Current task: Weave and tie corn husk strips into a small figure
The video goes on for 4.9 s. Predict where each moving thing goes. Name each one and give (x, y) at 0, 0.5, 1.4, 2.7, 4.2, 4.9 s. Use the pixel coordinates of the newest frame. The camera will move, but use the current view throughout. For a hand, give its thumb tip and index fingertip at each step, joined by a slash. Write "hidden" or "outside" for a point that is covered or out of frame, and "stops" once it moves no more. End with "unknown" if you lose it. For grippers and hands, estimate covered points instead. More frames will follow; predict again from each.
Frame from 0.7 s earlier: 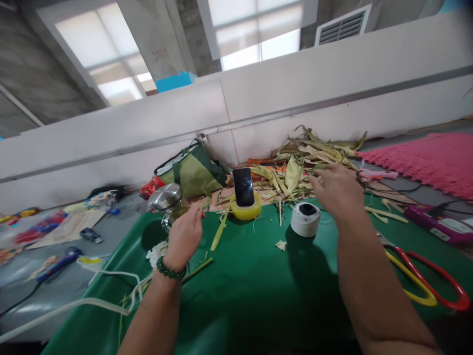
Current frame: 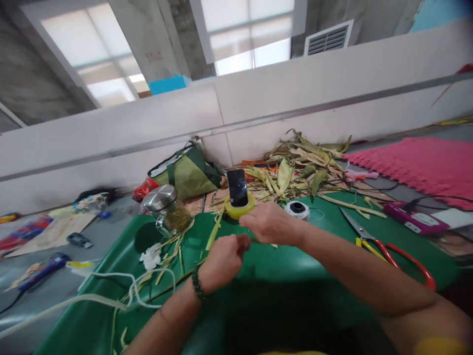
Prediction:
bundle of corn husk strips: (244, 245) (259, 247) hidden (247, 233) (255, 261) (248, 271)
thin white thread: (241, 229) hidden hidden hidden hidden (251, 224)
left hand: (244, 242)/(243, 254) (244, 237)/(245, 248) (242, 233)/(239, 244) (245, 228)/(253, 219) (241, 225)/(246, 233) (255, 238)/(251, 241)
right hand: (247, 226)/(247, 231) (248, 230)/(248, 235) (245, 229)/(246, 235) (245, 217)/(251, 224) (246, 230)/(251, 234) (254, 215)/(252, 217)

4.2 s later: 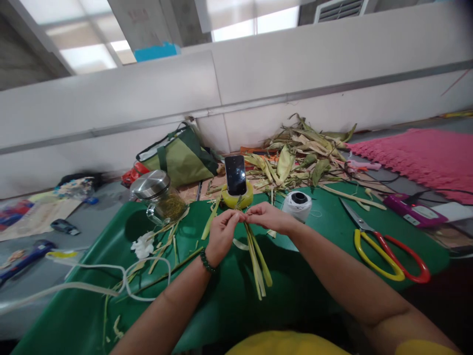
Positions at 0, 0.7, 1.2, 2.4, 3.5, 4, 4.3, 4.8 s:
bundle of corn husk strips: (253, 252) (245, 262) (246, 264) (235, 260) (245, 262) (246, 262) (244, 257) (245, 258)
thin white thread: hidden (250, 214) (250, 218) (252, 213) (253, 218) (251, 216) (254, 224) (252, 220)
left hand: (240, 215)/(244, 224) (254, 228)/(249, 231) (254, 229)/(244, 228) (248, 227)/(247, 232) (247, 227)/(245, 229) (252, 226)/(245, 229) (245, 221)/(237, 224) (245, 214)/(239, 220)
right hand: (245, 220)/(249, 225) (254, 205)/(251, 207) (256, 236)/(257, 242) (251, 228)/(253, 228) (258, 214)/(259, 226) (252, 222)/(254, 228) (260, 223)/(260, 225) (257, 221)/(259, 225)

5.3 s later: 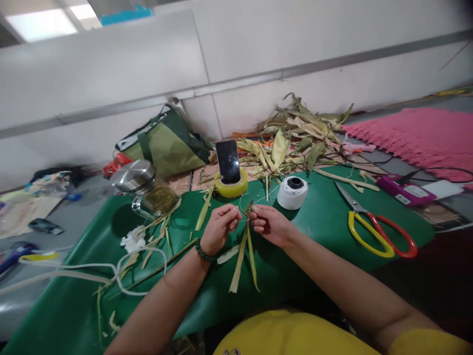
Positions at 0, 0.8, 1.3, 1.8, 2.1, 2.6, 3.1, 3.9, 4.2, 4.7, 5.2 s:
bundle of corn husk strips: (246, 247) (235, 254) (236, 254) (244, 256) (241, 251) (238, 249) (237, 251) (258, 248) (250, 250) (262, 258) (247, 258)
left hand: (239, 207)/(238, 219) (243, 212)/(233, 223) (238, 202)/(235, 213) (226, 196)/(225, 203) (239, 204)/(232, 207) (249, 213)/(243, 216) (246, 215)/(242, 220) (250, 212)/(251, 222) (241, 204)/(238, 216) (246, 219)/(245, 221) (248, 218)/(246, 222)
right hand: (250, 207)/(257, 212) (257, 200)/(251, 193) (258, 203)/(258, 196) (239, 223)/(246, 215) (241, 220)/(247, 215) (244, 216)/(243, 209) (244, 205)/(248, 211) (248, 202)/(255, 206) (248, 202)/(256, 207) (238, 216)/(237, 217) (255, 207)/(246, 209)

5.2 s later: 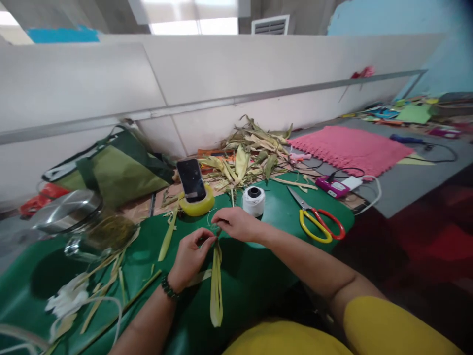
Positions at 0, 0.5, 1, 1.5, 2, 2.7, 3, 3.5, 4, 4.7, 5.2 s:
bundle of corn husk strips: (217, 278) (218, 271) (218, 265) (217, 265) (215, 243) (215, 243) (215, 243) (215, 243) (215, 243) (215, 243) (212, 256)
thin white thread: (211, 219) (223, 224) (222, 223) (220, 223) (213, 212) stops
black cable: (340, 171) (340, 171) (340, 171) (340, 171) (340, 171) (337, 171) (337, 171) (321, 169) (336, 164) (317, 162) (333, 166)
left hand: (215, 236)/(214, 240) (217, 237)/(214, 241) (218, 238)/(214, 242) (212, 234)/(210, 238) (228, 242)/(232, 230) (261, 259)/(271, 262) (283, 263)/(291, 256) (365, 208)/(348, 190) (359, 210)/(344, 193) (269, 290)/(251, 300) (203, 229)/(198, 239)
right hand: (221, 223)/(213, 226) (342, 186)/(337, 189) (352, 194)/(343, 187) (344, 189)/(339, 191) (344, 179)/(339, 181) (324, 152)/(324, 156) (328, 166)/(332, 165) (328, 175)/(330, 169) (334, 161)/(337, 160) (320, 152)/(315, 154) (208, 247)/(215, 244)

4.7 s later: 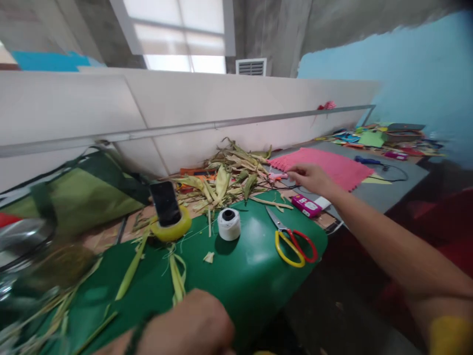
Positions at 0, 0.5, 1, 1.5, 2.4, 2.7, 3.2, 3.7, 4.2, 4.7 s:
bundle of corn husk strips: (177, 276) (180, 291) (163, 279) (121, 317) (150, 294) (162, 292) (157, 297) (168, 292) (171, 298) (180, 307)
thin white thread: (188, 237) (188, 237) (186, 239) (184, 243) (184, 244) (177, 243) (184, 243) (185, 234) (180, 245) (184, 246)
black cable: (288, 184) (303, 188) stops
left hand: (235, 331)/(213, 347) (174, 258)/(168, 270) (141, 246)/(149, 248) (168, 269)/(175, 279) (161, 247)/(157, 255) (171, 252)/(162, 254) (180, 256)/(176, 256) (170, 249)/(173, 256) (175, 252)/(172, 260) (182, 261)/(183, 256)
right hand: (289, 176)/(286, 177) (177, 280)/(187, 275) (167, 269)/(171, 272) (174, 235)/(176, 224) (190, 233)/(187, 232) (175, 236)/(183, 238) (182, 252)/(187, 257) (193, 231)/(192, 233) (176, 252)/(181, 255) (181, 257)/(189, 261)

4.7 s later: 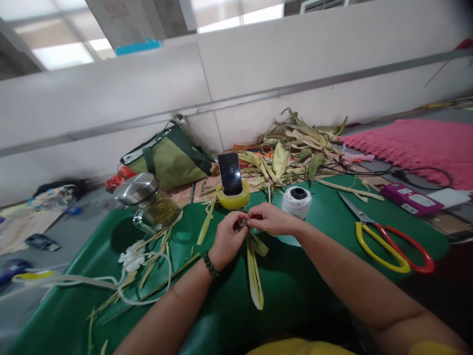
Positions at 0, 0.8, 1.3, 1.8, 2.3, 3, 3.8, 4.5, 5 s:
bundle of corn husk strips: (253, 264) (270, 245) (259, 258) (256, 258) (256, 267) (252, 270) (250, 266) stops
left hand: (248, 226)/(249, 222) (244, 215)/(241, 220) (238, 209)/(234, 216) (240, 213)/(234, 220) (256, 223)/(249, 228) (253, 226)/(248, 230) (251, 222)/(247, 229) (247, 222)/(241, 223) (252, 232)/(248, 228)

